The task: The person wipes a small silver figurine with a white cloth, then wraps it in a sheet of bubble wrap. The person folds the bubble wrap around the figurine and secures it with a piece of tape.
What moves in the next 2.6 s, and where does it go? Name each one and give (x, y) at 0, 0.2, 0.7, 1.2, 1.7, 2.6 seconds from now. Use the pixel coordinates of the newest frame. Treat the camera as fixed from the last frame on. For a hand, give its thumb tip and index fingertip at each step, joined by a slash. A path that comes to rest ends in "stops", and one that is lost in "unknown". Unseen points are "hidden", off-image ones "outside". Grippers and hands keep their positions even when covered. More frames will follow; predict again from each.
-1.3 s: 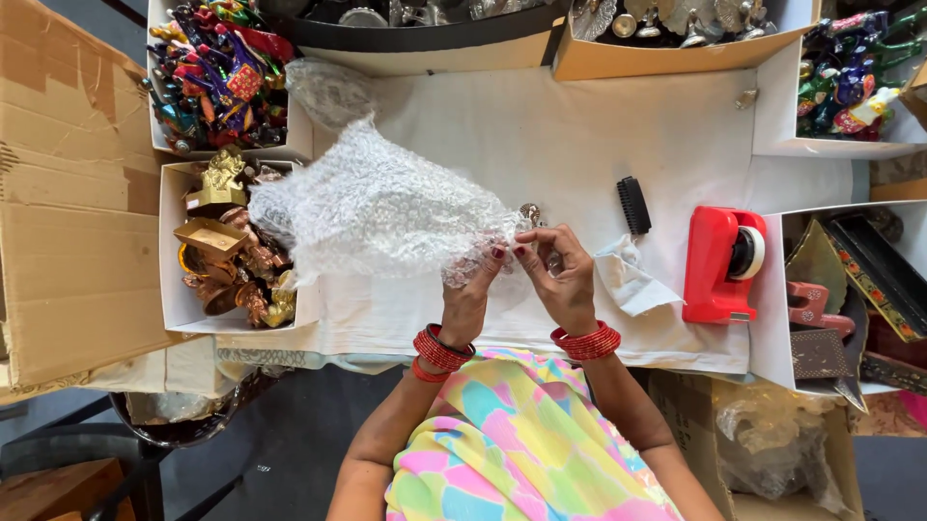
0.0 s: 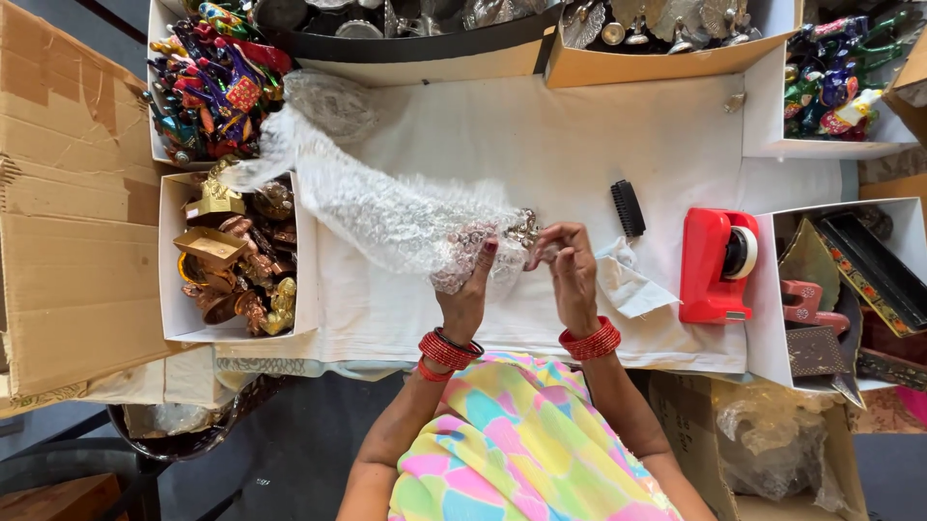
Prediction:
sheet of clear bubble wrap: (391, 217) (405, 236) (381, 216) (367, 225) (382, 217) (378, 205)
left hand: (492, 245)/(488, 231) (498, 257)/(493, 242) (490, 255)/(484, 243) (457, 247)/(462, 221) (464, 277)/(469, 258) (500, 250)/(505, 244)
right hand: (565, 248)/(543, 236) (516, 253)/(520, 234) (530, 234)/(529, 236) (552, 226)/(546, 221) (555, 229)/(550, 228) (550, 245)/(539, 242)

